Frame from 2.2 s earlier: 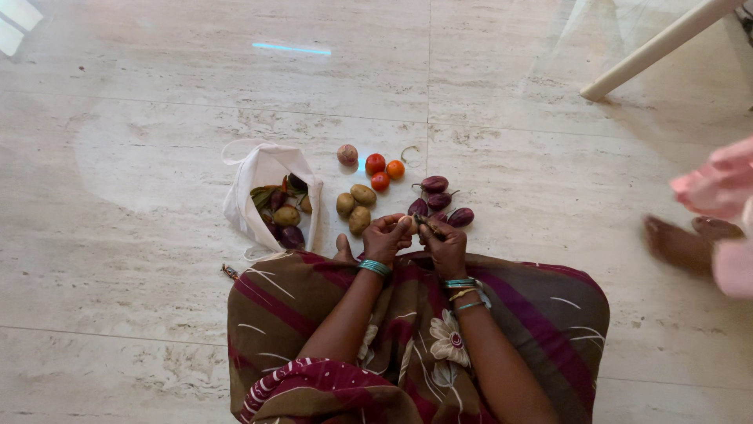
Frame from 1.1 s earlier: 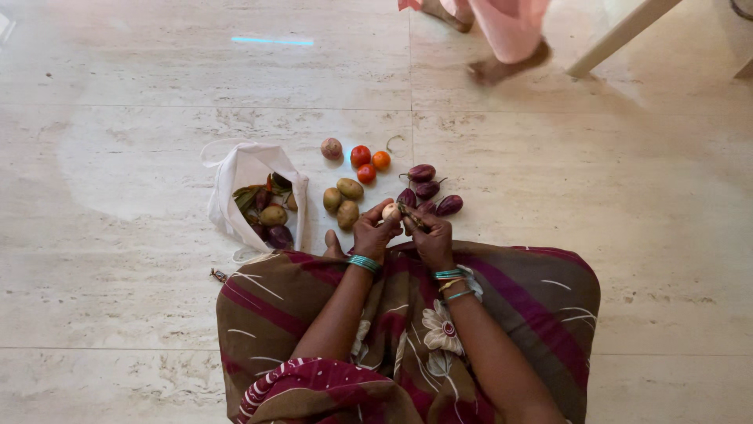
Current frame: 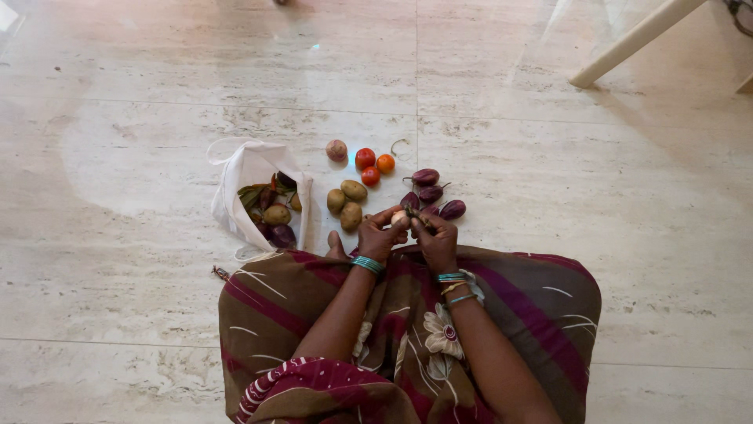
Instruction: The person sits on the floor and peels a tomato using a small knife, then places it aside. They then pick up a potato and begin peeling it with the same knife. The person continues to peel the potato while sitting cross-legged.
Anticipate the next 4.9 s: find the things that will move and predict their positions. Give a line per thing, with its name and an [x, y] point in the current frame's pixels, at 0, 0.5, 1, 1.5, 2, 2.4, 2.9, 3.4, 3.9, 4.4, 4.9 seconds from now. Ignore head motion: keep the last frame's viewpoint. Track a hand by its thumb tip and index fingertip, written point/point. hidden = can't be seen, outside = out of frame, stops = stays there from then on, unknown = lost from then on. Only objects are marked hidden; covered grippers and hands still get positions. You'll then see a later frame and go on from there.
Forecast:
left hand: [406, 219]/[402, 209] [403, 218]/[401, 206] [400, 215]/[393, 206] [396, 216]/[390, 202] [398, 219]/[392, 208] [398, 222]/[394, 203] [403, 222]/[401, 205] [404, 224]/[400, 209] [402, 222]/[386, 194] [410, 231]/[391, 189] [407, 231]/[397, 212]

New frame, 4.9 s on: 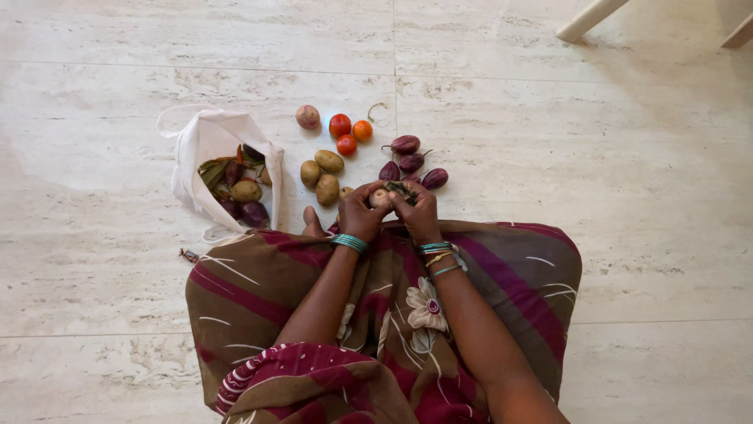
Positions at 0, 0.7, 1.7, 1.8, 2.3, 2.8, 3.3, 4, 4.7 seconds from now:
small pale onion: [380, 199] [385, 192] [378, 188] [384, 190] [381, 190] [374, 182] [381, 184] [381, 188] [388, 192]
left hand: [391, 203]/[380, 183] [387, 196]/[380, 184] [380, 188]/[374, 180] [384, 191]/[379, 180] [385, 192]/[379, 178] [380, 185]/[371, 173] [381, 184]/[376, 173] [390, 190]/[382, 178] [391, 189]/[385, 182]

